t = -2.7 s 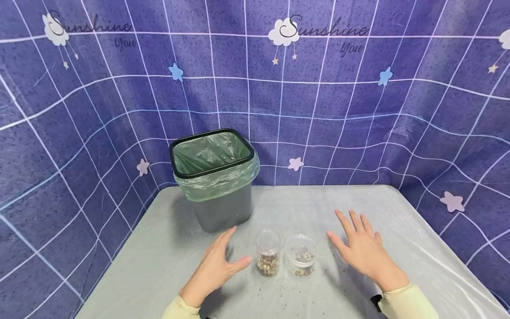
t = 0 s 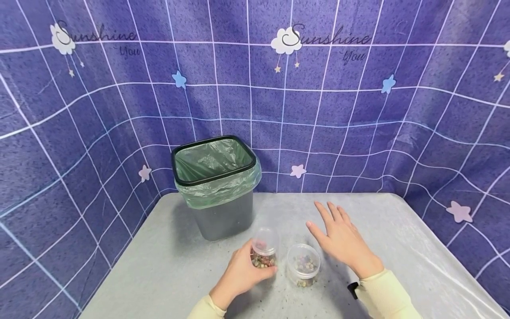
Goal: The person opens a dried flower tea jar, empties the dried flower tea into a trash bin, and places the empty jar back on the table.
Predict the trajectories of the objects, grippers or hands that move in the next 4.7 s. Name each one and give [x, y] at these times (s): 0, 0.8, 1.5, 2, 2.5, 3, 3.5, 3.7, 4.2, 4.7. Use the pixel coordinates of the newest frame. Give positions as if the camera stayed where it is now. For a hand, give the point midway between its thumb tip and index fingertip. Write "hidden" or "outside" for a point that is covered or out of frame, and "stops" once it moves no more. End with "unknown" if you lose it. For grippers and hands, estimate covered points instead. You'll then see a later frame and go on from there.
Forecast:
tall clear plastic jar of dried flower tea: [264, 250] [266, 222] [267, 207] [267, 203] [273, 203] [276, 206] [282, 211] stops
clear plastic screw lid: [265, 238] [269, 210] [274, 196] [277, 192] [289, 195] [294, 199] [301, 204] stops
left hand: [267, 256] [267, 229] [265, 218] [261, 211] [264, 211] [265, 215] [269, 220] stops
right hand: [307, 212] [302, 196] [294, 186] [299, 186] [298, 186] [289, 192] [288, 199] stops

